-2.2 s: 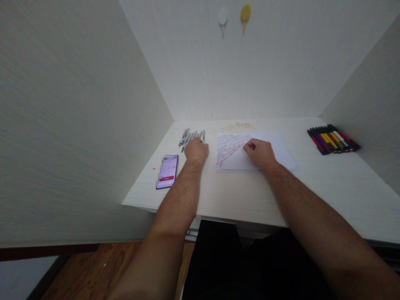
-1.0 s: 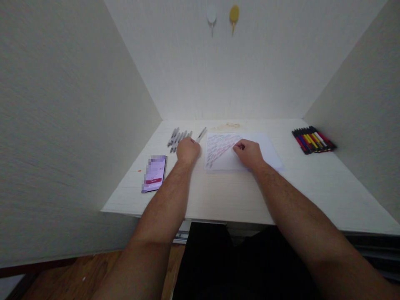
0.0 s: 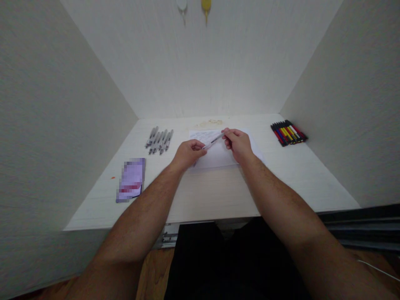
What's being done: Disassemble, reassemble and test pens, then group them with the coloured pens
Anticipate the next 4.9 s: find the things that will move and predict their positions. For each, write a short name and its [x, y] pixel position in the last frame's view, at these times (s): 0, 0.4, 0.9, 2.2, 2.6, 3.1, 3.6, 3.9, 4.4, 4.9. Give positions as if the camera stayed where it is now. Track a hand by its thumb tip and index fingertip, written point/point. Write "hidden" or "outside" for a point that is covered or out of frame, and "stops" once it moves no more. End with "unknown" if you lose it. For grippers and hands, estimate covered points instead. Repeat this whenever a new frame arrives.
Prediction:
left hand: [208, 151]/[205, 149] [208, 150]/[206, 152] [206, 148]/[208, 151] [209, 152]/[207, 151] [210, 151]/[209, 154] [210, 150]/[208, 154] [209, 153]/[210, 155] [209, 153]/[210, 153] [208, 149]/[208, 149] [208, 151]/[211, 149]
right hand: [223, 127]/[223, 134] [224, 128]/[225, 135] [224, 131]/[222, 132] [222, 131]/[227, 138] [224, 134]/[227, 136] [223, 129]/[224, 134] [222, 130]/[226, 136] [223, 132]/[222, 131] [216, 135]/[224, 141] [218, 138]/[218, 134]

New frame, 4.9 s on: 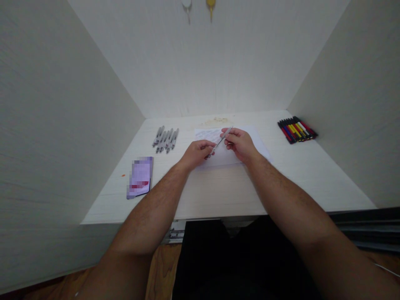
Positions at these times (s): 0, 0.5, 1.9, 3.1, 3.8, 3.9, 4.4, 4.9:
clear pen barrel: [223, 137] [224, 136] [240, 127] [229, 133] [236, 127] [234, 128] [206, 154] [206, 154]
black pen refill: hidden hidden [232, 132] [222, 140] [217, 139] [213, 135] [206, 132] [216, 138]
left hand: [213, 149]/[216, 147] [214, 150]/[215, 148] [212, 150]/[213, 147] [211, 146]/[211, 146] [211, 149]/[212, 148] [209, 146]/[209, 145] [205, 143]/[205, 142] [212, 148]/[211, 147]
right hand: [223, 135]/[223, 132] [223, 132]/[227, 137] [241, 119]/[242, 124] [226, 128]/[228, 133] [232, 126]/[233, 130] [230, 129]/[231, 134] [220, 147]/[220, 145] [222, 136]/[222, 133]

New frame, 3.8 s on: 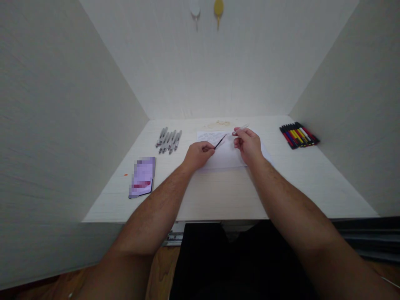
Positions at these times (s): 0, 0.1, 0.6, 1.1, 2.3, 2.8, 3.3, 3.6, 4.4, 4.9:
clear pen barrel: [239, 131] [237, 132] [209, 157] stops
black pen refill: [220, 142] [216, 138] [209, 134] [218, 141] [213, 137] [216, 139] [225, 140] [233, 134] [216, 152] [216, 152]
left hand: [214, 151]/[214, 150] [212, 148]/[212, 147] [208, 146]/[207, 144] [215, 150]/[213, 149] [209, 148]/[209, 147] [211, 148]/[211, 148] [217, 151]/[219, 152] [210, 151]/[214, 150] [199, 153]/[202, 150] [199, 153]/[202, 150]
right hand: [236, 129]/[236, 133] [233, 133]/[234, 138] [222, 150]/[223, 148] [225, 139]/[225, 136] [224, 151]/[223, 148] [223, 146]/[223, 147] [222, 139]/[225, 143] [229, 133]/[232, 138] [241, 143]/[240, 144] [240, 145]/[240, 145]

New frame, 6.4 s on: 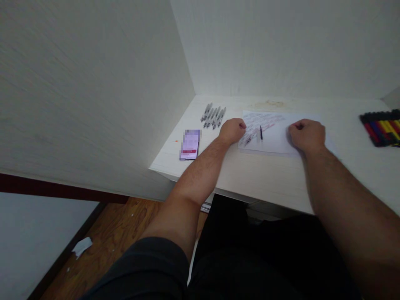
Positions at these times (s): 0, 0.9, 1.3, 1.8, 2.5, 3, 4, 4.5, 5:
clear pen barrel: [251, 137] [251, 137] [251, 137] [251, 137] [251, 136] [257, 131] [255, 122] [253, 118] [253, 118]
black pen refill: [261, 133] [261, 133] [261, 133] [261, 133] [261, 133] [261, 133] [261, 133] [265, 131] [275, 130]
left hand: [241, 130]/[245, 128] [241, 130]/[245, 128] [241, 131]/[245, 128] [247, 129]/[248, 128] [253, 134]/[251, 134] [253, 134]/[253, 134] [254, 126]/[255, 123] [255, 120]/[254, 117] [255, 119]/[252, 116]
right hand: [292, 128]/[292, 128] [292, 128]/[292, 129] [291, 128]/[291, 129] [292, 126]/[289, 128] [291, 127]/[288, 129] [291, 127]/[288, 129] [285, 126]/[282, 129] [273, 134]/[264, 132] [274, 131]/[272, 133]

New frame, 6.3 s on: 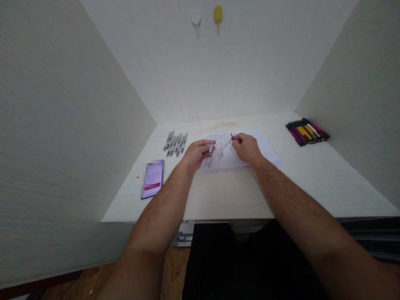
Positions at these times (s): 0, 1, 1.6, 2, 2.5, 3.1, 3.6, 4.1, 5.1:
clear pen barrel: [211, 146] [219, 150] [219, 151] stops
black pen refill: [233, 137] [237, 135] [233, 138] [227, 143] [226, 144] [226, 145] [226, 145] [227, 143] [225, 146]
left hand: [213, 147]/[215, 144] [218, 152]/[219, 149] stops
right hand: [235, 142]/[232, 140] [240, 129]/[244, 132] [237, 134]/[239, 134] [230, 138]/[230, 135] [230, 137]/[234, 140] [230, 137]/[234, 140] [229, 137]/[234, 139] [231, 135]/[235, 137] [229, 139]/[232, 141]

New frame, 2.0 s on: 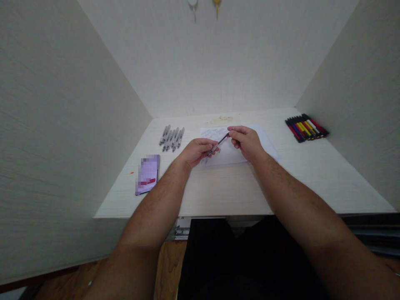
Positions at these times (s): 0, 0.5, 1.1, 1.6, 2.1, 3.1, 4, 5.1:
black pen refill: [224, 137] [224, 139] [224, 140] [224, 139] [225, 137] [222, 141] [222, 136] [217, 129]
right hand: [228, 133]/[228, 130] [228, 132]/[232, 135] [228, 132]/[232, 135] [227, 132]/[232, 134] [229, 129]/[233, 132] [227, 133]/[230, 136] [226, 134]/[226, 131] [219, 150]/[222, 150]

